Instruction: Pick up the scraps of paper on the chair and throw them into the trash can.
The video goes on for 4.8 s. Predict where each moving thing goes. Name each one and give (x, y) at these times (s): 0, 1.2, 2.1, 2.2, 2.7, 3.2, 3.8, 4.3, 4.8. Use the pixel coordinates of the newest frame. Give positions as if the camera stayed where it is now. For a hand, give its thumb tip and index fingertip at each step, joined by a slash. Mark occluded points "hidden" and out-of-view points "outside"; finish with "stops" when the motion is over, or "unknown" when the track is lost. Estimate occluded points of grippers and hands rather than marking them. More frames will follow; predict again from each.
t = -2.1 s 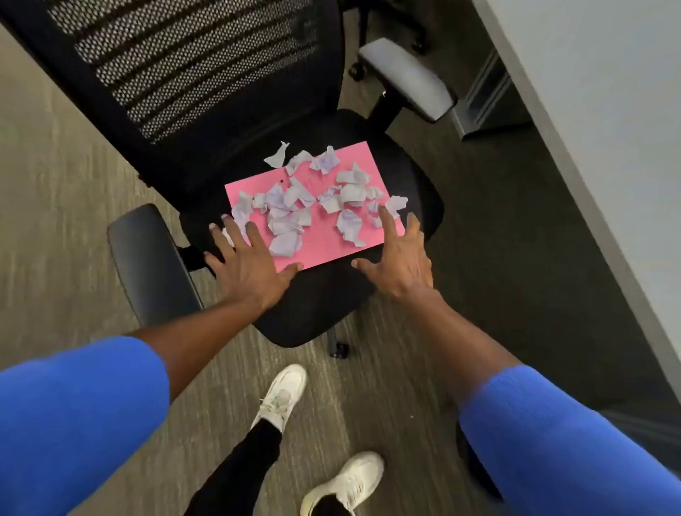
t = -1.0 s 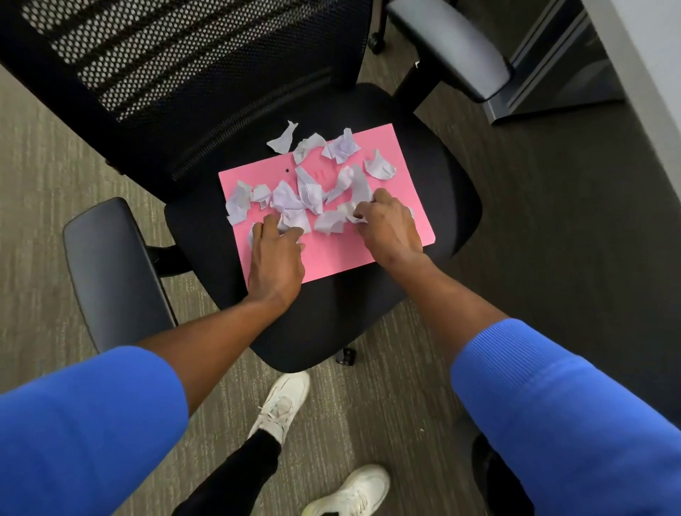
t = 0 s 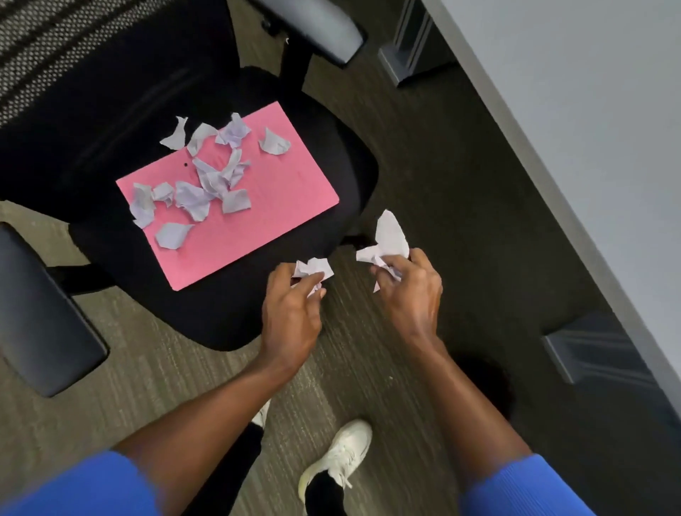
bunch of white paper scraps: (311, 272) (481, 379) hidden hidden hidden hidden hidden hidden hidden
bunch of white paper scraps: (385, 245) (504, 390) hidden hidden hidden hidden hidden hidden hidden
bunch of white paper scraps: (152, 206) (152, 206) (152, 206) (152, 206) (152, 206) (152, 206) (163, 197) (187, 205) (190, 216)
bunch of white paper scraps: (212, 186) (212, 186) (212, 186) (212, 186) (212, 186) (212, 186) (218, 189) (237, 203) (266, 211)
left hand: (314, 292)/(320, 277) (485, 402)/(479, 399) (459, 396)/(450, 398) (442, 389)/(437, 390) (345, 281)/(342, 292) (204, 217)/(126, 200) (219, 206)/(163, 175) (190, 226)/(192, 207) (189, 230)/(199, 220)
right hand: (377, 267)/(383, 255) (490, 397)/(490, 397) (475, 397)/(488, 389) (468, 385)/(480, 373) (397, 288)/(408, 269) (265, 218)/(272, 163) (229, 214)/(194, 161) (246, 211)/(231, 198) (262, 209)/(259, 200)

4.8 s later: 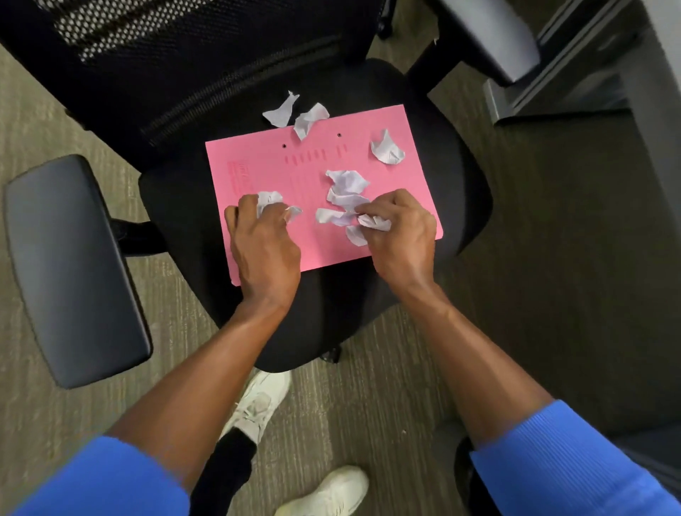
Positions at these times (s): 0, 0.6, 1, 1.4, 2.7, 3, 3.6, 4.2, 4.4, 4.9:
bunch of white paper scraps: (272, 204) (410, 322) (495, 433) (529, 497) hidden hidden hidden hidden hidden hidden
bunch of white paper scraps: (354, 222) (447, 354) (508, 470) outside hidden hidden hidden hidden hidden hidden
bunch of white paper scraps: (365, 167) (365, 167) (365, 167) (365, 167) (365, 167) (365, 167) (365, 167) (365, 167) (365, 167) (342, 172)
left hand: (272, 222)/(284, 213) (411, 336)/(421, 333) (489, 445)/(497, 446) (523, 514)/outside (506, 515)/(498, 515) (471, 492)/(460, 484) (468, 344)/(454, 351) (325, 121)/(282, 103) (326, 127)/(283, 98) (299, 113)/(288, 114)
right hand: (361, 222)/(360, 211) (452, 370)/(460, 356) (517, 481)/(510, 480) outside outside outside/(512, 513) (484, 370)/(493, 362) (360, 193)/(411, 150) (334, 198)/(380, 133) (336, 193)/(340, 169)

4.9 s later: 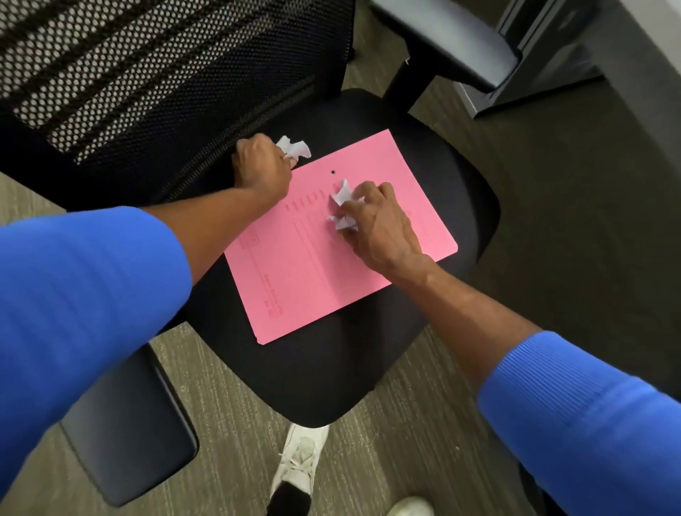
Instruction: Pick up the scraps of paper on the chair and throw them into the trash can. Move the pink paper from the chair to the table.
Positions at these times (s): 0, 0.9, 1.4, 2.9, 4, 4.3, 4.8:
bunch of white paper scraps: (293, 150) (437, 257) (547, 411) hidden hidden hidden hidden
bunch of white paper scraps: (344, 206) (468, 336) (568, 478) hidden hidden hidden hidden
left hand: (290, 159)/(278, 162) (429, 263)/(413, 276) (547, 418)/(527, 416) outside (425, 282)/(426, 288) (355, 217)/(346, 215) (304, 218)/(271, 178)
right hand: (343, 229)/(342, 204) (458, 343)/(462, 333) (564, 478)/(564, 476) outside (453, 356)/(462, 336) (384, 328)/(398, 309) (348, 309)/(376, 297)

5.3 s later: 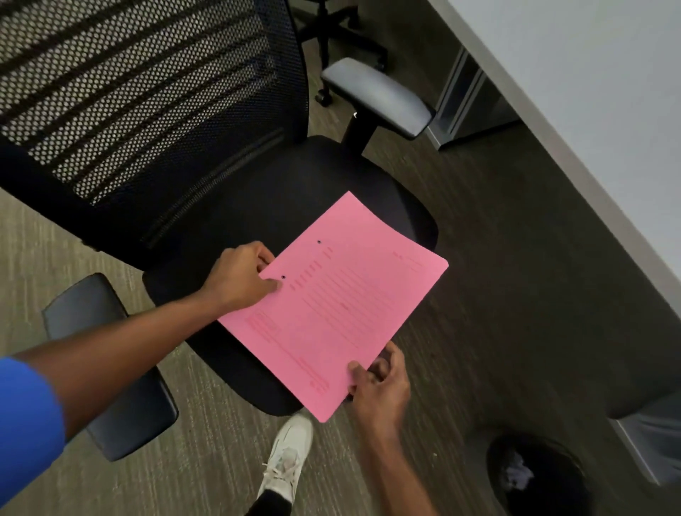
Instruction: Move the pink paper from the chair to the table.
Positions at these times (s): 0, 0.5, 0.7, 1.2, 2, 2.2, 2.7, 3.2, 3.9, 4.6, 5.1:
pink paper folder: (332, 303) (384, 347) (410, 374) (598, 504) outside outside outside outside outside outside outside
left hand: (279, 284)/(271, 266) (317, 352)/(300, 323) (336, 387)/(316, 350) outside/(482, 466) outside outside outside outside outside outside outside
right hand: (351, 365)/(373, 338) (431, 441)/(455, 399) (470, 486)/(499, 434) outside outside outside outside outside outside outside outside

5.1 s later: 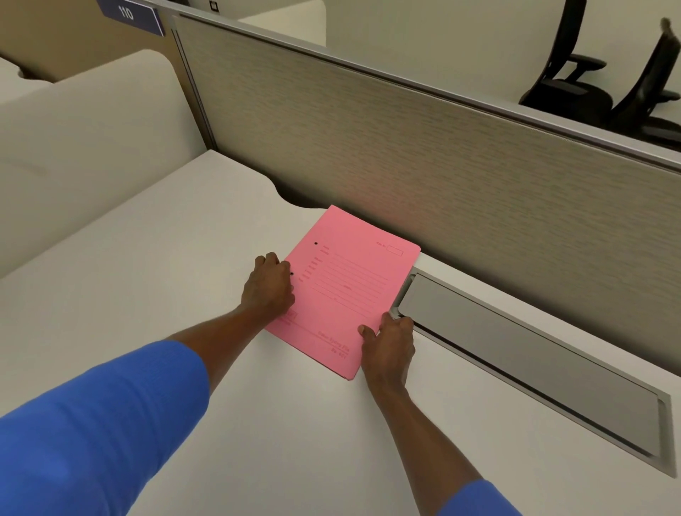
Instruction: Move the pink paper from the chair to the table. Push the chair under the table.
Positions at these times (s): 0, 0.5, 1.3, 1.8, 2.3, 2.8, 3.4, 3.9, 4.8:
left hand: (287, 286)/(284, 276) (279, 299)/(271, 275) outside outside unknown
right hand: (366, 326)/(378, 318) (383, 348)/(392, 338) outside outside unknown

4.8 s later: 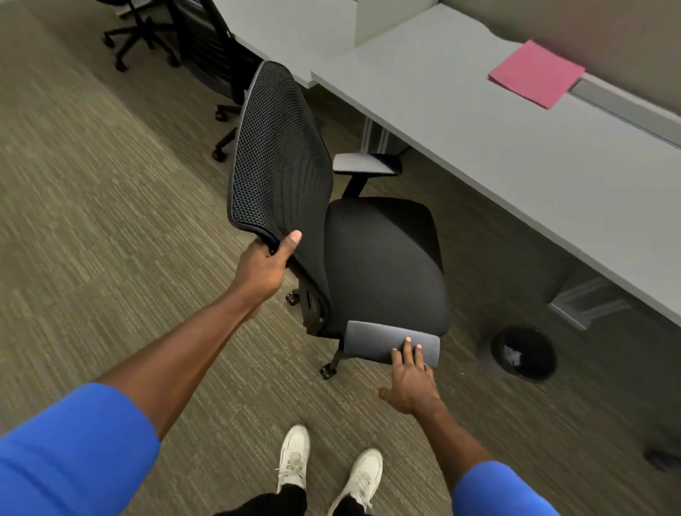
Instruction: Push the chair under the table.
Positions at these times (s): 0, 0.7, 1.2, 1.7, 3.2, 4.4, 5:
black mesh-back office chair: (330, 250) (356, 262) (366, 259) (376, 263) (432, 254) (454, 240) (458, 236)
left hand: (298, 231)/(295, 238) (289, 276)/(299, 285) (259, 153)/(228, 146) (289, 179)/(270, 145) (406, 147)/(395, 145) (458, 113)/(445, 114) (465, 107)/(452, 110)
right hand: (376, 388)/(397, 345) (344, 323)/(397, 282) (353, 291)/(395, 281) (387, 307)/(425, 295) (558, 233)/(555, 240) (602, 191)/(596, 204) (610, 182)/(603, 198)

